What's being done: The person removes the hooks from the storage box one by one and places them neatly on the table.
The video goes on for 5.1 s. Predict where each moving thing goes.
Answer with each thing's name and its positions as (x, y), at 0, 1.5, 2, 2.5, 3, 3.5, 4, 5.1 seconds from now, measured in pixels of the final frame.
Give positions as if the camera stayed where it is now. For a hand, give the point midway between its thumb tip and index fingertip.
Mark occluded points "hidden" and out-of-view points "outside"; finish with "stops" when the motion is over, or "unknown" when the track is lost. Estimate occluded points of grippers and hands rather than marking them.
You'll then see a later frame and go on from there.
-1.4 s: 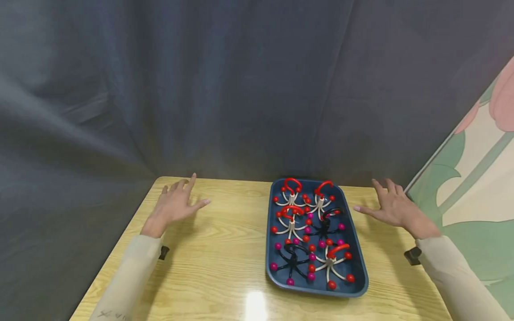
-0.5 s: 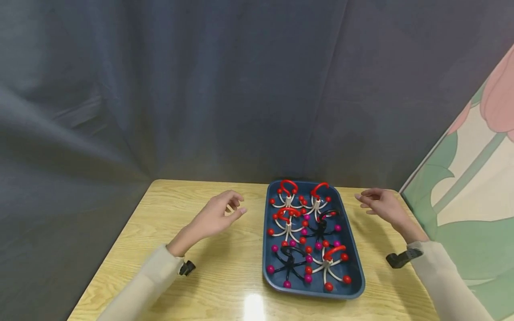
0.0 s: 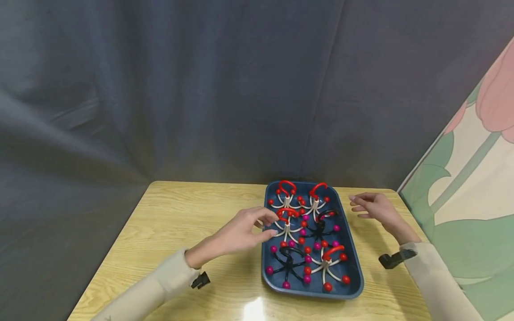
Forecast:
black hook with pink ball tips: (289, 265) (289, 265) (289, 265) (289, 266) (289, 265) (289, 265) (289, 260) (281, 245)
left hand: (283, 228) (301, 255) (299, 253) (297, 252) (297, 251) (297, 251) (296, 246) (285, 224)
right hand: (356, 198) (349, 212) (348, 209) stops

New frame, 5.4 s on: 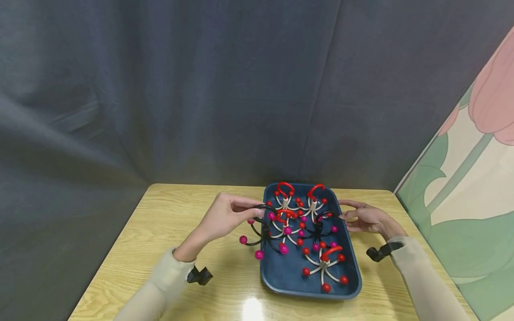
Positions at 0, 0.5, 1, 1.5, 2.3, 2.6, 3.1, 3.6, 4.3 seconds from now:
black hook with pink ball tips: (265, 232) (247, 219) (237, 213) (235, 208) stops
left hand: (270, 210) (251, 198) (241, 193) (239, 190) (240, 187) (240, 187) (240, 187) (245, 183) (275, 184)

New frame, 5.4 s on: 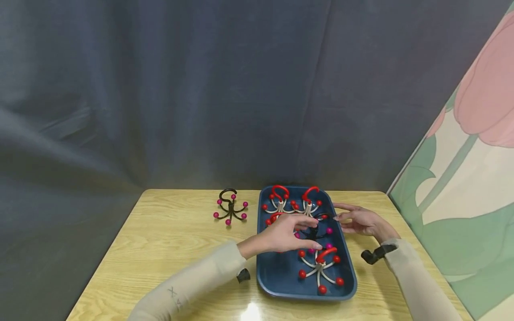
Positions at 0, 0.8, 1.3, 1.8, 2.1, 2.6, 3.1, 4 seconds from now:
white hook with red ball tips: (319, 267) (319, 267) (320, 267) (320, 267) (320, 268) (319, 263) (311, 250) (274, 223)
left hand: (325, 234) (335, 253) (336, 254) (336, 252) (336, 253) (336, 247) (326, 232) (285, 202)

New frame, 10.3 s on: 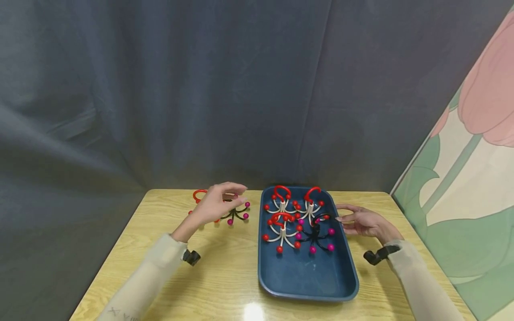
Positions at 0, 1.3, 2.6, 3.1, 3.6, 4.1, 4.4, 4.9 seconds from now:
white hook with red ball tips: (283, 233) (283, 233) (283, 231) (282, 231) (283, 230) (282, 227) (277, 223) (263, 221)
left hand: (252, 196) (292, 213) (288, 216) (288, 215) (289, 214) (288, 210) (281, 204) (268, 202)

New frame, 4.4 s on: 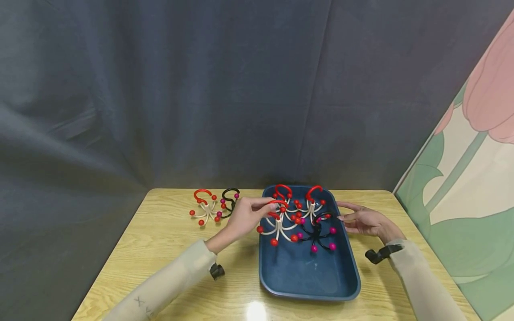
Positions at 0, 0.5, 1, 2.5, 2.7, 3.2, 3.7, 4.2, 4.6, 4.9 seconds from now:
white hook with red ball tips: (278, 223) (263, 220) (245, 221) (232, 230) stops
left hand: (282, 203) (269, 201) (247, 201) (233, 212) (234, 212) (234, 213) (236, 213) (238, 209) (246, 201) (259, 200)

